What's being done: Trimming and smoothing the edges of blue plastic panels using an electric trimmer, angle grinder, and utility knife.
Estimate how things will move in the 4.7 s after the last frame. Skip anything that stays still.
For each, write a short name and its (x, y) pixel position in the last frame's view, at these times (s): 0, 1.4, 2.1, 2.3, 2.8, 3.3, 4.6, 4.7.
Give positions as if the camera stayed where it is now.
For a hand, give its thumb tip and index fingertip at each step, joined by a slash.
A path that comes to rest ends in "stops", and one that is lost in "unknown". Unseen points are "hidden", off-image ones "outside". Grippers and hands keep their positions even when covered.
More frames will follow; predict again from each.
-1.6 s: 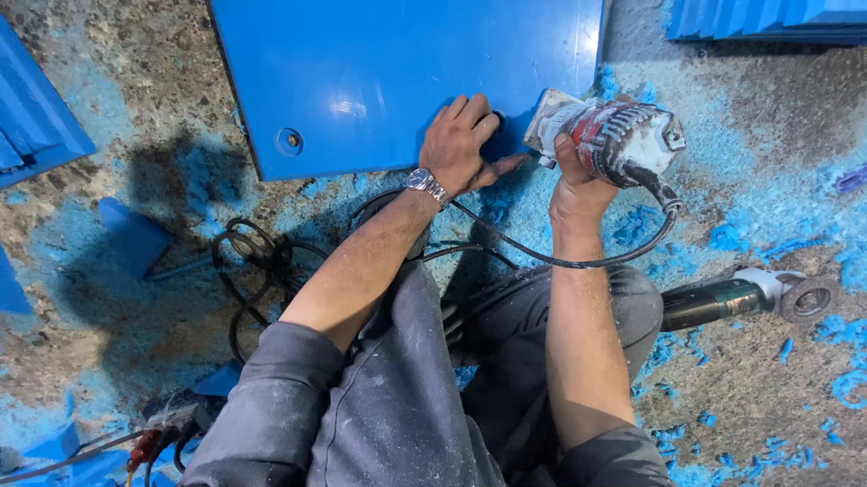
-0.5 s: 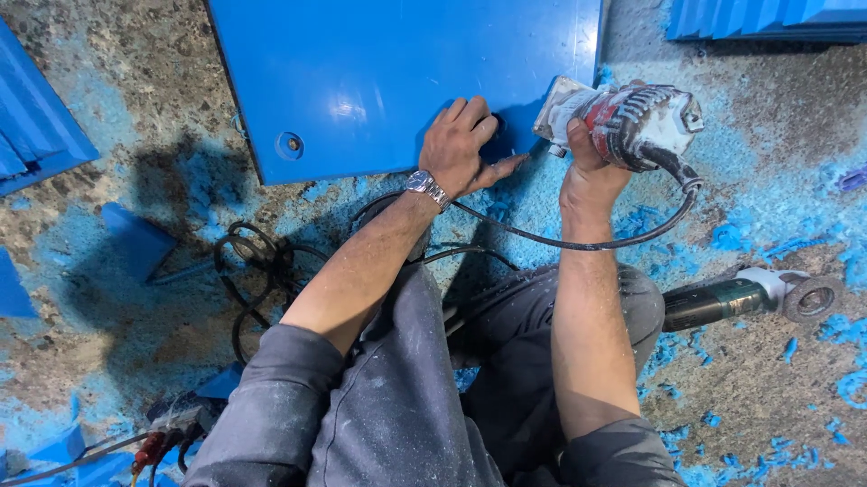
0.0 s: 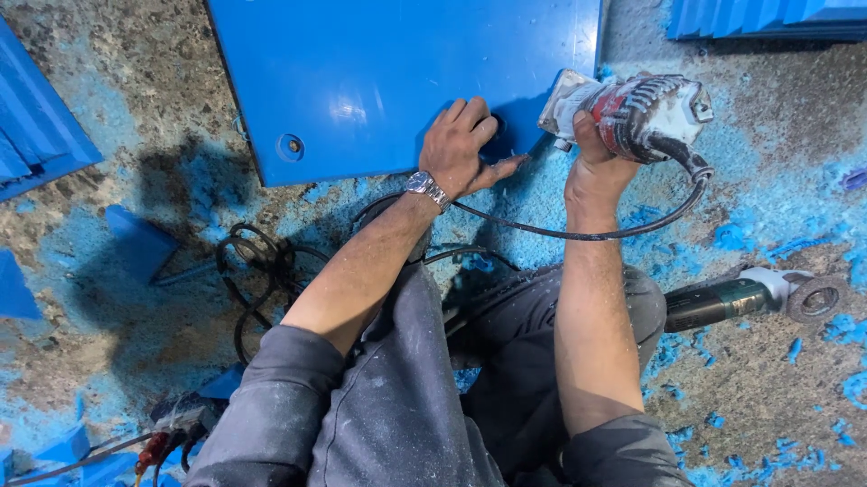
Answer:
red and silver electric trimmer: (626, 116) (642, 98) (645, 94) (645, 93) (659, 81) (645, 103) (584, 172) (595, 163)
left hand: (517, 166)/(489, 132) (520, 165)/(489, 139) (522, 168)/(487, 141) (520, 168)/(486, 142) (520, 169)/(488, 141) (491, 167)/(492, 138) (485, 172)/(491, 142) (494, 161)/(491, 140)
right hand: (576, 121)/(635, 90) (595, 103)/(648, 74) (599, 102)/(657, 73) (597, 100)/(655, 73) (609, 92)/(664, 62) (600, 110)/(648, 86) (527, 181)/(594, 147) (541, 168)/(606, 135)

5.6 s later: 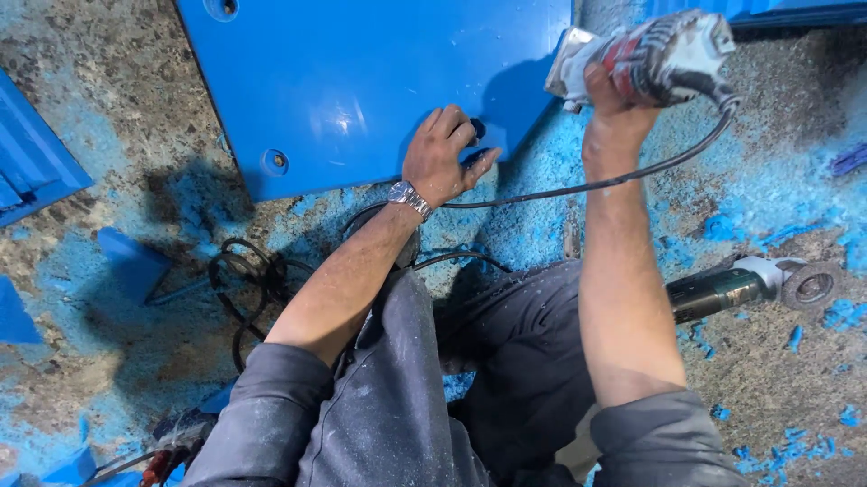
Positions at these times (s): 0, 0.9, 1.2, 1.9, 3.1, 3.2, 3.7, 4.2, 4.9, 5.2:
red and silver electric trimmer: (637, 64) (654, 229) (689, 192) (667, 230) stops
wooden-handled utility knife: (570, 237) (570, 237) (570, 237) (570, 237) (518, 147) (509, 142) (494, 139) (487, 142) (493, 127) (516, 135)
left hand: (495, 154)/(469, 142) (526, 229)/(526, 218) (484, 214)/(472, 206) (456, 181)/(449, 161) (429, 204)/(425, 117) (429, 203)/(425, 116) (426, 198)/(424, 117) stops
right hand: (592, 69)/(650, 35) (596, 232)/(609, 200) (653, 203)/(666, 172) (621, 226)/(640, 209) (523, 158)/(530, 136) (516, 157)/(524, 130) (500, 164)/(514, 134) (506, 152)/(503, 139) (513, 134)/(523, 129) (514, 148)/(539, 144)

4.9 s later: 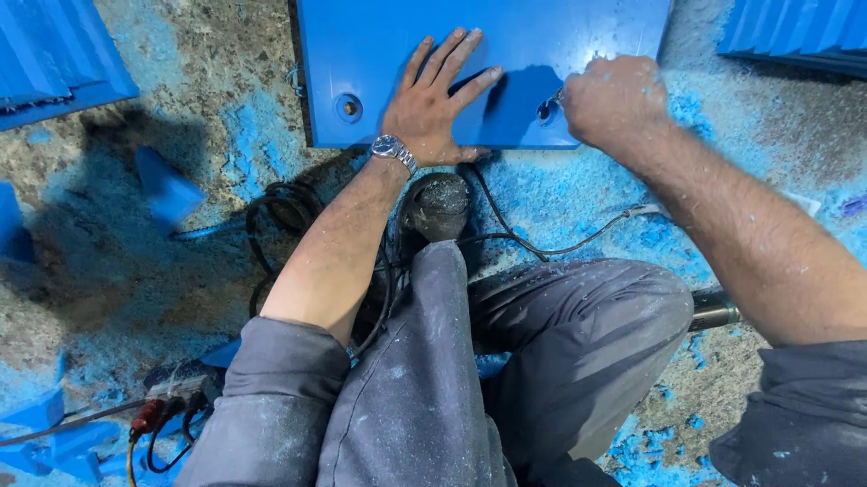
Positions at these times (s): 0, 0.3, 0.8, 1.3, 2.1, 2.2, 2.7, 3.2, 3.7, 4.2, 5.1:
blue plastic panel with four holes: (481, 38) (481, 38) (481, 38) (481, 38) (472, 33) (472, 32) (455, 32) (455, 32) (455, 32) (455, 32) (473, 46)
wooden-handled utility knife: (558, 99) (579, 111) (540, 122) (562, 88) (512, 158) (515, 159) outside (666, 3) outside outside (614, 118)
left hand: (477, 162)/(503, 69) (482, 160)/(501, 68) (476, 158)/(500, 64) (480, 153)/(499, 58) (502, 6)/outside (512, 13)/outside (522, 56)/outside (533, 58)/outside (520, 45)/outside (528, 63)/outside (366, 129)/(293, 84)
right hand: (583, 105)/(591, 103) (578, 121)/(602, 122) (543, 142)/(560, 149) (567, 85)/(597, 81) (513, 178)/(516, 149) (509, 171)/(516, 154) (649, 5)/outside (663, 13)/(701, 10) (619, 25)/(643, 24) outside (591, 131)/(613, 140)

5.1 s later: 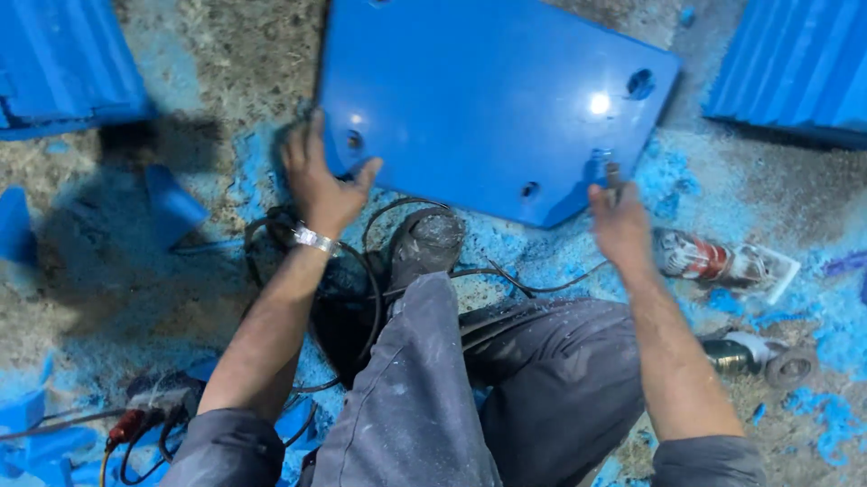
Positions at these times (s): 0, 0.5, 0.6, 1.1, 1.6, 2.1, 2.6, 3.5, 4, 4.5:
blue plastic panel with four holes: (488, 97) (508, 103) stops
wooden-handled utility knife: (612, 179) (462, 138) (435, 160) (407, 154) (406, 156) (405, 157) (445, 62) (413, 38) (412, 30) (411, 22)
left hand: (378, 161)/(314, 110) (406, 205)/(347, 118) (405, 212)/(349, 124) (397, 205)/(364, 120) (398, 193)/(359, 123) (407, 212)/(355, 123) (398, 154)/(366, 110) (415, 122)/(360, 64) (414, 116)/(356, 63) (417, 123)/(360, 66)
right hand: (591, 188)/(611, 198) (451, 144)/(464, 130) (428, 167)/(435, 152) (409, 163)/(423, 150) (395, 203)/(404, 197) (406, 160)/(433, 160) (426, 70)/(449, 62) (407, 42)/(437, 34) unknown

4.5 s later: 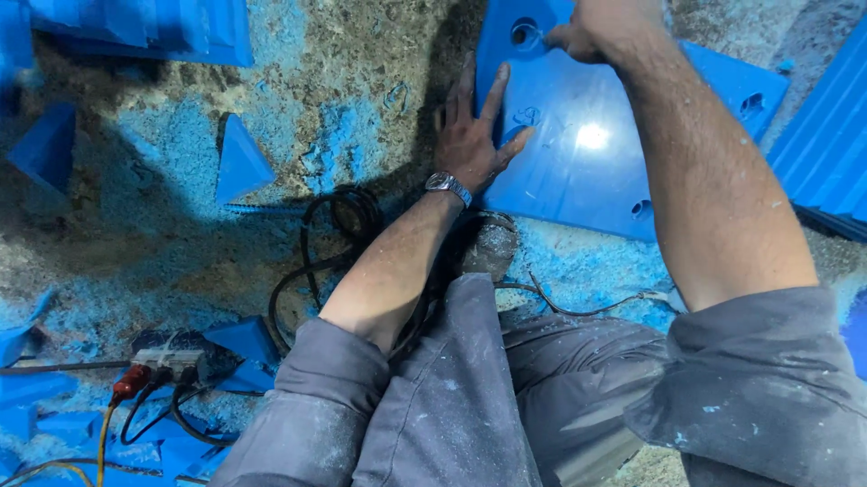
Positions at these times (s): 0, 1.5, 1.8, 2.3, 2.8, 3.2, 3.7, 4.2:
wooden-handled utility knife: (553, 39) (580, 239) (586, 286) stops
left hand: (534, 136)/(505, 69) (504, 186)/(505, 157) (481, 129)/(462, 106) (497, 35)/(487, 31) (493, 41)/(495, 28) (493, 50)/(495, 36) (489, 49)/(493, 28) (490, 59)/(492, 43)
right hand: (551, 41)/(589, 23) (564, 246)/(566, 225) (568, 292)/(574, 277) (566, 291)/(573, 273) stops

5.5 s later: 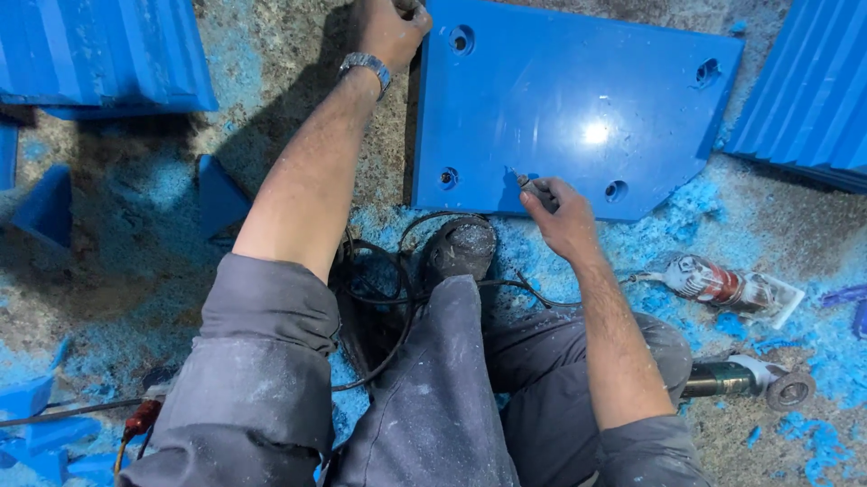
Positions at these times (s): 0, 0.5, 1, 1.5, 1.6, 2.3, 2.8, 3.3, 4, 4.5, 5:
blue plastic panel with four holes: (572, 111) (572, 111) (596, 118) (648, 152) (662, 164) (692, 90) (666, 118) (656, 130) (637, 129) (681, 180) (651, 153)
wooden-handled utility knife: (539, 193) (529, 247) (605, 265) stops
dark green angle grinder: (738, 379) (738, 379) (738, 379) (738, 379) (738, 379) (738, 379) (676, 342) outside outside outside (846, 165)
left hand: (420, 13)/(409, 16) (418, 74)/(412, 59) (448, 210)/(449, 182) (443, 184)/(435, 146) (450, 166)/(435, 130) (642, 105)/(690, 51) (619, 132)/(648, 90) (618, 142)/(636, 101) (611, 138)/(635, 103) (657, 214)/(684, 167) (641, 196)/(668, 153)
right hand: (524, 195)/(534, 185) (522, 254)/(533, 243) (597, 223)/(616, 191) (616, 255)/(639, 222) (647, 248)/(672, 208) (729, 268)/(751, 268) (648, 319)/(654, 350) (812, 336)/(835, 349) (788, 309)/(774, 252) (843, 166)/(803, 122) (802, 118)/(766, 111)

